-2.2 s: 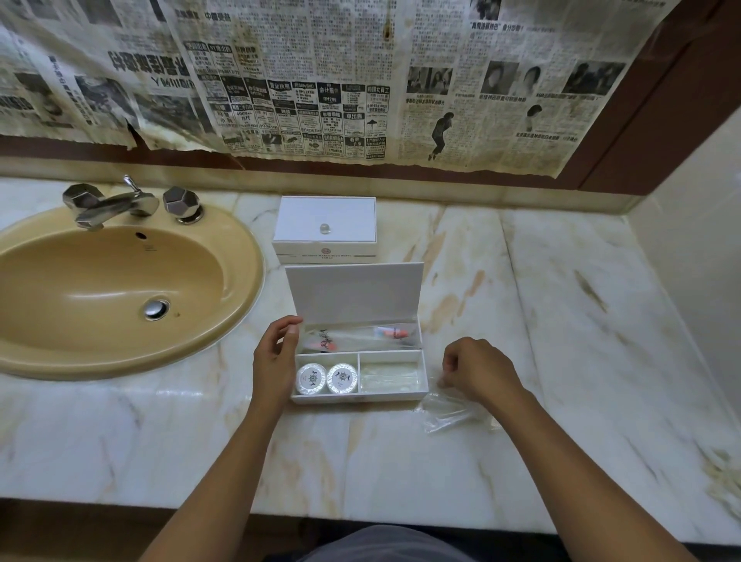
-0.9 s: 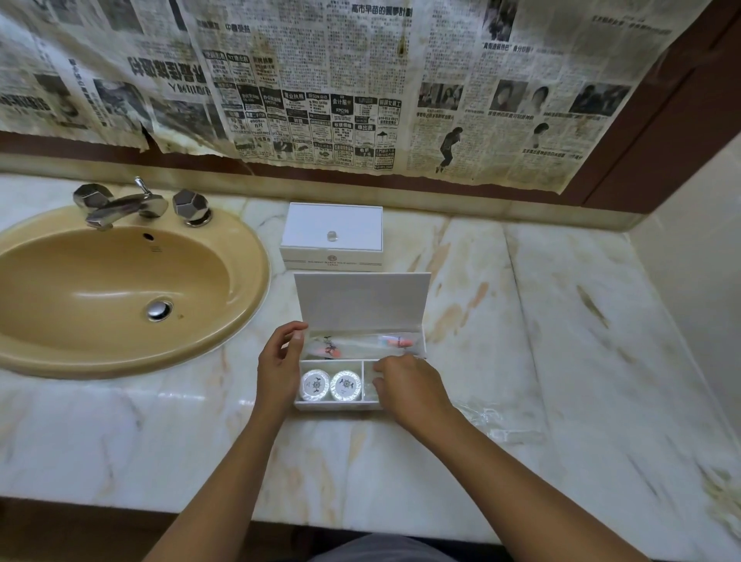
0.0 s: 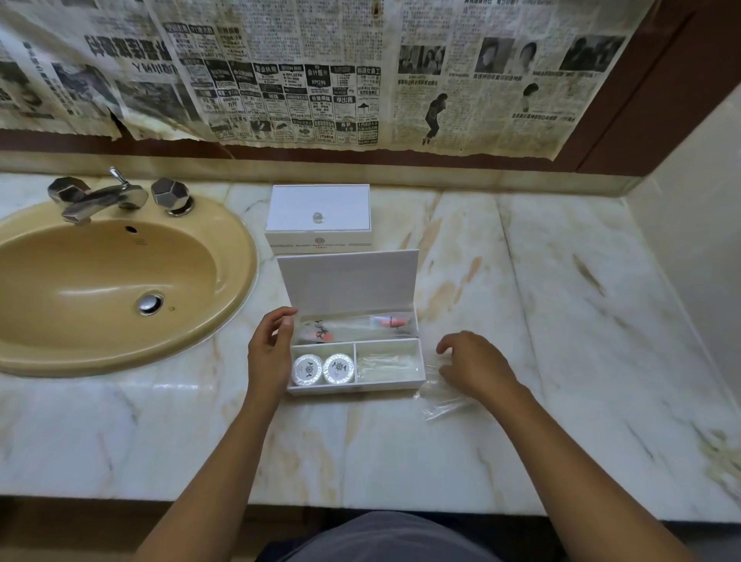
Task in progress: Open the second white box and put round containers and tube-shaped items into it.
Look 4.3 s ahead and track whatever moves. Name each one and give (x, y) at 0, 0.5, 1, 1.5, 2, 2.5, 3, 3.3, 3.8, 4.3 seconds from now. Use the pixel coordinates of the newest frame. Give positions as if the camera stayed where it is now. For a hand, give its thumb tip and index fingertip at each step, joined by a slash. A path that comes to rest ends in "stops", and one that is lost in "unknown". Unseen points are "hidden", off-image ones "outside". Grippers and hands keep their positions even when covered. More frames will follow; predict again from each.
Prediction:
wrapped floss pick: hidden (438, 363) (432, 338) (374, 358) (372, 363) hidden hidden hidden hidden hidden
wrapped floss pick: hidden hidden hidden hidden hidden hidden (440, 377) (440, 377) (434, 370) (428, 328)
right hand: (448, 364)/(437, 347) (463, 356)/(446, 351) (452, 333)/(444, 338) (394, 352)/(383, 354) (396, 358)/(385, 367) (418, 343)/(423, 330) (468, 356)/(468, 337) (442, 354)/(439, 345) (445, 359)/(434, 356) (433, 321)/(428, 322)

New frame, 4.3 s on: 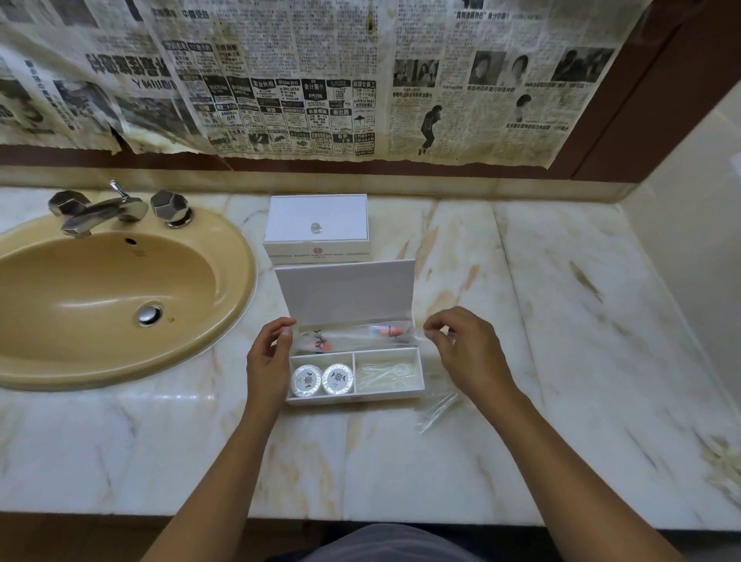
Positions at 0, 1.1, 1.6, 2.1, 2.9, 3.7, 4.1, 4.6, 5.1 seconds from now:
wrapped floss pick: hidden (456, 377) (446, 374) (437, 372) (370, 370) hidden hidden hidden hidden
right hand: (431, 329)/(426, 330) (348, 376)/(365, 391) (442, 332)/(435, 328) (455, 362)/(438, 363) (381, 368)/(368, 369) (348, 380)/(368, 378) (340, 387)/(363, 372) (348, 372)/(359, 365) (463, 365)/(438, 345)

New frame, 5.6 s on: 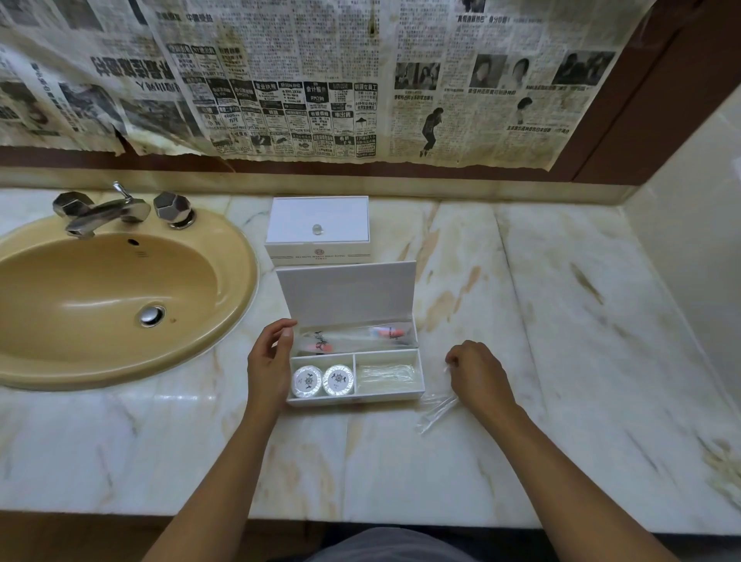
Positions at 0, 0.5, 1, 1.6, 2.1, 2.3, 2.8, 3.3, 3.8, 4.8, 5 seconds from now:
wrapped floss pick: (447, 370) (415, 319) (365, 375) hidden hidden hidden hidden hidden hidden hidden hidden
wrapped floss pick: (437, 417) (437, 417) (437, 417) (437, 417) (437, 417) (430, 421) (431, 396) (440, 354) (375, 368) hidden hidden
right hand: (465, 362)/(449, 356) (425, 312)/(419, 317) (369, 371)/(361, 375) (366, 368)/(364, 373) (441, 373)/(428, 377) (446, 403)/(427, 397) (450, 389)/(433, 392) (445, 347)/(449, 363) (395, 364)/(377, 364) (400, 351)/(389, 345) (428, 346)/(415, 341)

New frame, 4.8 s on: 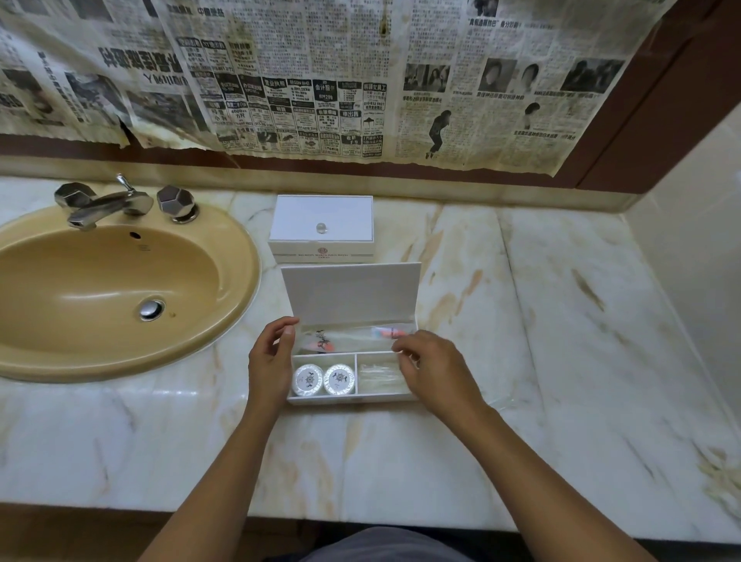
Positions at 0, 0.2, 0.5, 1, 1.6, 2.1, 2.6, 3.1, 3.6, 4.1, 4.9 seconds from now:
wrapped floss pick: hidden hidden (433, 402) (433, 402) (444, 376) (453, 354) (398, 338) (368, 372) hidden hidden hidden
right hand: (403, 353)/(392, 346) (430, 348)/(418, 343) (455, 382)/(440, 368) (462, 386)/(444, 387) (464, 372)/(446, 354) (464, 352)/(457, 349) (411, 336)/(400, 337) (378, 368)/(369, 373) (373, 367)/(367, 377) (434, 374)/(425, 358) (461, 360)/(446, 362)

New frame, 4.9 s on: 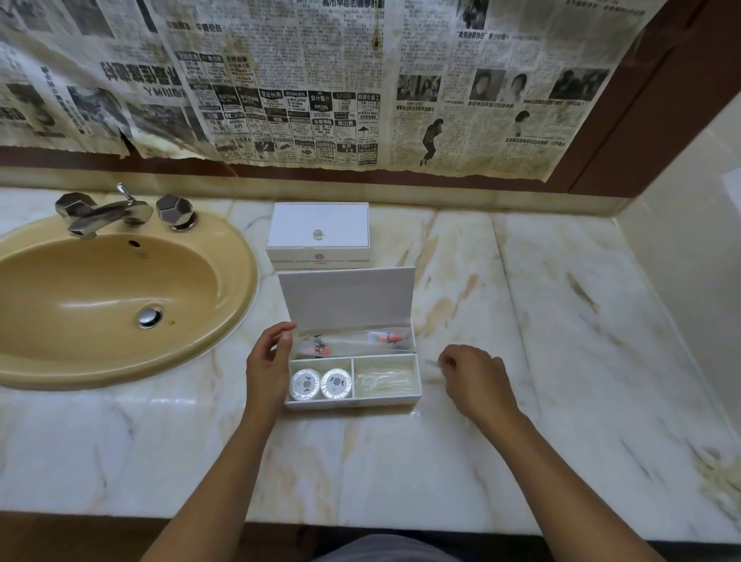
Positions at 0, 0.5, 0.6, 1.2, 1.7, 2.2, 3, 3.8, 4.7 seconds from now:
white box with hinged lid: (350, 346) (350, 346) (350, 346) (350, 346) (350, 346) (350, 346) (350, 346) (350, 346) (351, 364)
wrapped floss pick: (438, 367) (369, 374) (367, 380) hidden hidden hidden hidden hidden hidden
wrapped floss pick: (491, 414) (491, 414) (491, 414) (491, 414) (479, 415) (467, 416) (386, 352) hidden hidden
right hand: (457, 362)/(442, 364) (387, 379)/(383, 393) (391, 385)/(391, 395) (389, 361)/(377, 355) (469, 402)/(451, 377) (477, 415)/(468, 402) (396, 350)/(389, 354) (388, 283)/(390, 258) (405, 380)/(398, 378)

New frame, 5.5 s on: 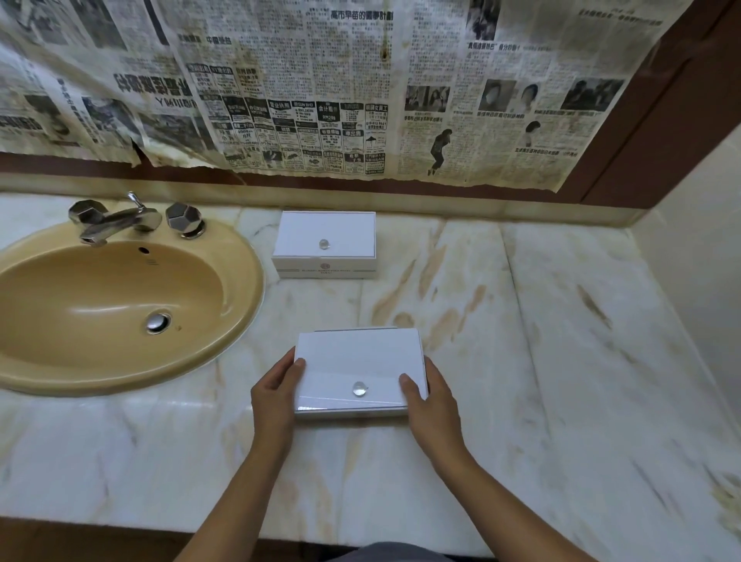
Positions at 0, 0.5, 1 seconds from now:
white box with hinged lid: (359, 373) (443, 314) (439, 252)
left hand: (302, 361)/(299, 347) (393, 296)/(397, 283) (396, 236)/(406, 240)
right hand: (406, 373)/(417, 351) (489, 313)/(491, 304) (478, 250)/(476, 247)

